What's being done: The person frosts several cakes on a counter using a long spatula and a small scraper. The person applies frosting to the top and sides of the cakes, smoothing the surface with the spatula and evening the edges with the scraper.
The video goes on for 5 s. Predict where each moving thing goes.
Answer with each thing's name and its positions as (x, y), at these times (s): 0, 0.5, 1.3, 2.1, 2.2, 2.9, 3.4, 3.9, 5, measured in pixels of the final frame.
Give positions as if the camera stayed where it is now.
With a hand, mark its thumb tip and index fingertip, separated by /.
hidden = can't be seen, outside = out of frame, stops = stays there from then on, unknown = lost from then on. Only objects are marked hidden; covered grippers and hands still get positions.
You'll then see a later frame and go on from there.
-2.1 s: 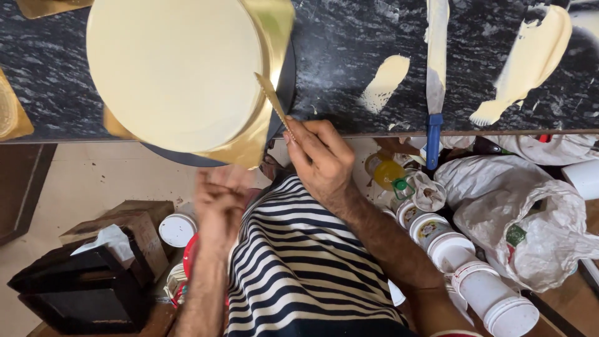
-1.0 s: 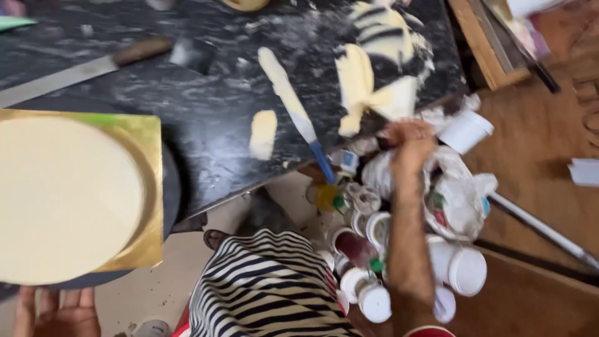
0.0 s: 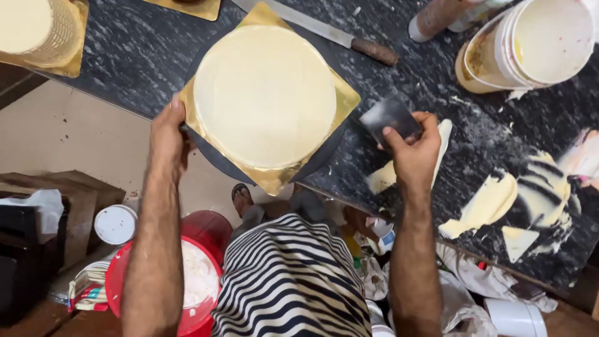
large round frosted cake on gold board: (265, 97) (277, 89) (274, 99) (270, 105) (267, 111) (264, 112) (278, 122) (257, 109) (248, 113)
dark round cake turntable: (266, 110) (277, 100) (278, 110) (280, 116) (277, 121) (277, 124) (286, 133) (268, 121) (262, 124)
dark rectangular flat scraper: (390, 122) (361, 136) (355, 156) (376, 151) (355, 159) (348, 164) (377, 189) (358, 167) (336, 160)
left hand: (174, 99)/(192, 95) (239, 169)/(240, 159) (254, 215)/(251, 177) (229, 192)/(229, 167) (221, 195)/(220, 157) (240, 223)/(230, 182) (231, 221)/(232, 180) (202, 198)/(202, 161) (213, 214)/(209, 183)
right hand: (385, 128)/(403, 118) (364, 136)/(367, 133) (358, 157)/(363, 151) (373, 174)/(378, 178) (353, 176)/(360, 174) (344, 183)/(352, 168) (374, 205)/(383, 187) (362, 188)/(371, 180) (347, 180)/(353, 172)

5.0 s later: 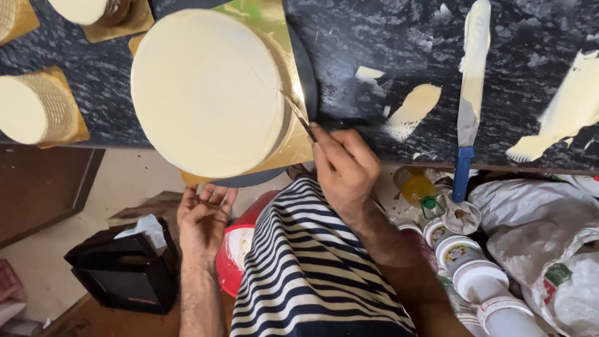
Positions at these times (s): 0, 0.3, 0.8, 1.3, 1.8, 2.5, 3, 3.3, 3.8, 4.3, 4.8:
dark rectangular flat scraper: (299, 115) (324, 112) (328, 94) (329, 102) (316, 116) (307, 119) (299, 112) (328, 95) (329, 97) (315, 119) (301, 116)
right hand: (322, 132)/(325, 121) (328, 127)/(333, 111) (332, 128)/(334, 122) (327, 130)/(331, 127) (319, 130)/(324, 116) (322, 131)/(325, 116) (323, 130)/(325, 123) (330, 126)/(335, 110) (331, 127)/(334, 127) (325, 131)/(330, 115) (325, 131)/(327, 123)

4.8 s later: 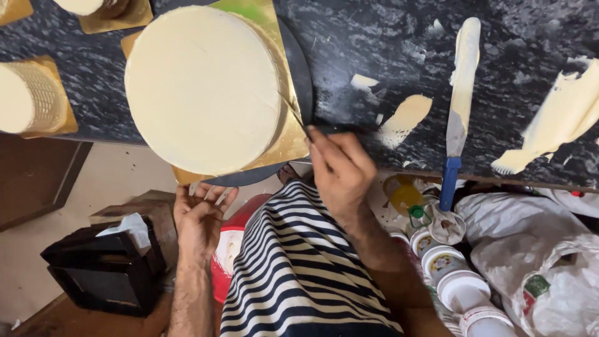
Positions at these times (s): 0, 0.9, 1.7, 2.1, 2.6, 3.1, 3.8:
large round frosted cake on gold board: (203, 90) (204, 90) (201, 89) (199, 89) (200, 85) (200, 85) (241, 59)
dark round cake turntable: (224, 97) (223, 97) (223, 96) (219, 95) (218, 92) (219, 91) (248, 86)
dark rectangular flat scraper: (297, 117) (296, 116) (323, 108) (317, 106) (311, 97) (291, 115) outside
left hand: (214, 207)/(194, 171) (216, 210)/(199, 171) (210, 208)/(193, 169) (209, 209)/(191, 172) (209, 207)/(189, 170) (216, 207)/(196, 168) (245, 196)/(241, 158)
right hand: (319, 134)/(322, 126) (318, 133)/(320, 126) (326, 132)/(326, 130) (322, 129)/(325, 118) (319, 131)/(322, 128) (314, 133)/(317, 121) (354, 104)/(358, 88)

